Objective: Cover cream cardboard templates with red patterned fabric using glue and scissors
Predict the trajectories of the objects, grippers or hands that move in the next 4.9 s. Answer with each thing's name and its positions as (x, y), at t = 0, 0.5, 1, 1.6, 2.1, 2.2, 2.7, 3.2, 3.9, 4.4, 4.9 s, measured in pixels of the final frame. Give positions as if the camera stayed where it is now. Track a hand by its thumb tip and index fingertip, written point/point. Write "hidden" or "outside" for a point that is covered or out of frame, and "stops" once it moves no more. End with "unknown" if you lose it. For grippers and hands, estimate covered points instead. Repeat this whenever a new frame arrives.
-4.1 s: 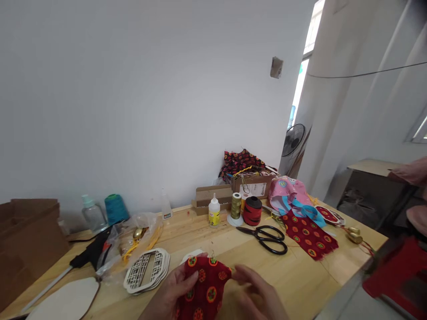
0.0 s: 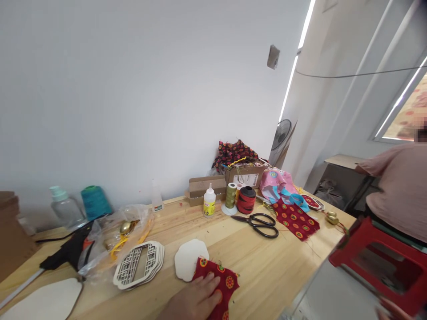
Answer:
small red patterned fabric piece: (217, 284) (217, 284) (217, 284) (200, 274) (179, 259) (176, 262) (160, 242) stops
small cream cardboard template: (191, 259) (185, 258) (206, 216) (199, 230) (204, 224) (203, 224) (186, 244) (179, 251) (156, 230) (177, 241) (178, 242)
white glue bottle with yellow label: (209, 202) (209, 202) (209, 202) (209, 202) (209, 202) (209, 202) (209, 202) (209, 202) (207, 201) (231, 203) (219, 199)

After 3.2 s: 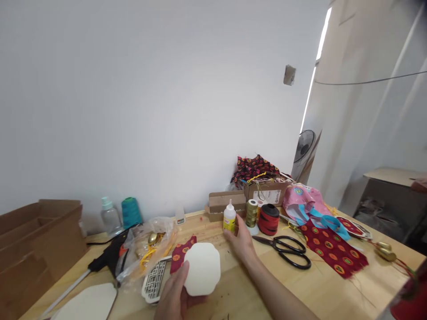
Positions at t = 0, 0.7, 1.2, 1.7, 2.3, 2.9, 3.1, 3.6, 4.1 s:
small cream cardboard template: (202, 268) (180, 244) (197, 258) (199, 260) (201, 263) (205, 266) (207, 268) (216, 275) (213, 265)
white glue bottle with yellow label: (230, 218) (229, 218) (253, 221) (240, 216) (241, 225) (237, 226) (237, 225) (236, 223) (243, 220)
left hand: (191, 263)/(192, 262) (186, 249)/(182, 238) (201, 261)/(192, 248) unknown
right hand: (226, 230)/(232, 212) (236, 220)/(237, 212) (255, 209)/(246, 212) (248, 209)/(240, 211) (228, 229)/(232, 226) (225, 230)/(230, 228) (227, 230)/(232, 228) (228, 225)/(232, 221) (234, 226)/(237, 223)

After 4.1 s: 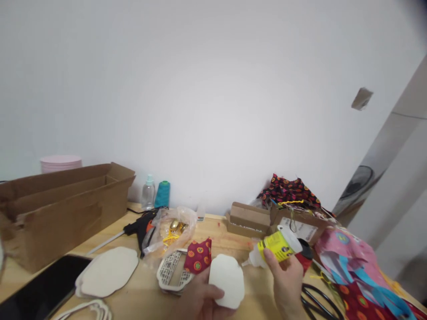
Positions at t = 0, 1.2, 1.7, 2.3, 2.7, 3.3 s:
small cream cardboard template: (226, 281) (229, 289) (228, 288) (221, 276) (217, 266) (225, 279)
left hand: (226, 296)/(226, 265) (227, 307)/(228, 267) (227, 304)/(227, 267) (222, 282)/(218, 258) (210, 254)/(217, 248) (219, 264)/(227, 264)
right hand: (262, 249)/(264, 247) (261, 250)/(262, 251) (268, 243)/(265, 242) (273, 241)/(268, 243) (262, 247)/(261, 238) (261, 253)/(264, 248)

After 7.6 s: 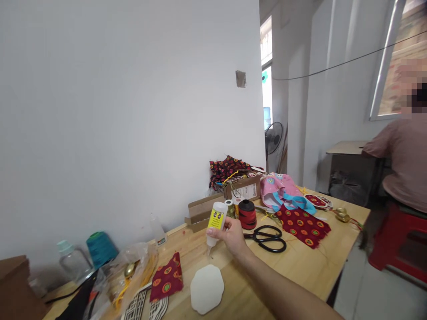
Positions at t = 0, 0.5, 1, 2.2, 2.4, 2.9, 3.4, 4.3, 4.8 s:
white glue bottle with yellow label: (216, 223) (203, 237) (213, 228) (220, 220) (219, 223) (208, 235) (214, 232) (213, 236) (214, 237)
right hand: (207, 229)/(212, 226) (198, 247)/(200, 245) (209, 228)/(208, 233) (216, 219)/(214, 223) (214, 221)/(212, 228) (201, 243)/(206, 241) (204, 240)/(213, 235) (204, 245)/(214, 240) (204, 245)/(215, 241)

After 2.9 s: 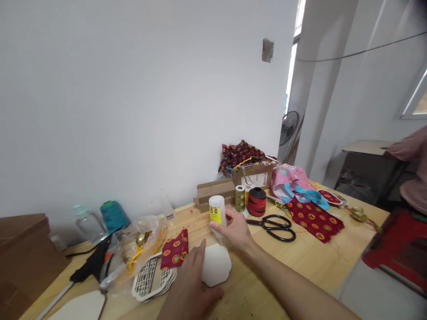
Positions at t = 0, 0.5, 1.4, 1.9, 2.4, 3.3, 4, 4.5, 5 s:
left hand: (213, 287)/(203, 243) (213, 283)/(200, 239) (215, 284)/(201, 237) (215, 283)/(200, 237) (214, 282)/(200, 237) (217, 289)/(231, 272) (218, 290)/(230, 271) (218, 294)/(230, 270) (218, 295)/(231, 271)
right hand: (211, 223)/(214, 221) (214, 221)/(222, 217) (213, 225)/(222, 222) (213, 226)/(223, 223) (212, 227)/(221, 224) stops

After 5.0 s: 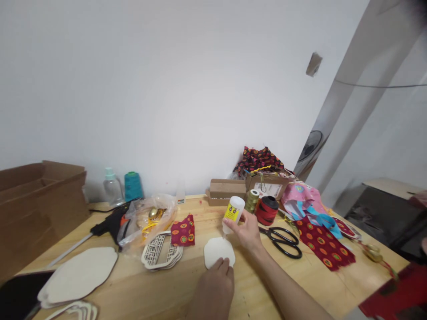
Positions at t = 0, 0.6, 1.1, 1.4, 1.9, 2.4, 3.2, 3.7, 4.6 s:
white glue bottle with yellow label: (233, 213) (239, 211) (233, 213) (232, 214) (229, 216) (230, 215) (226, 217) (225, 218) (231, 214)
left hand: (219, 285)/(232, 267) (221, 286)/(232, 267) (222, 283)/(232, 266) (221, 284)/(231, 265) (221, 283)/(231, 266) (222, 282)/(232, 266) (221, 282)/(232, 267) (224, 282)/(231, 266) (227, 279)/(232, 268)
right hand: (225, 218)/(229, 217) (232, 210)/(234, 212) (225, 218)/(230, 217) (223, 219)/(228, 218) (220, 222)/(226, 222) (222, 219)/(226, 219) (217, 223)/(223, 223) (216, 225)/(221, 223) (222, 217)/(225, 217)

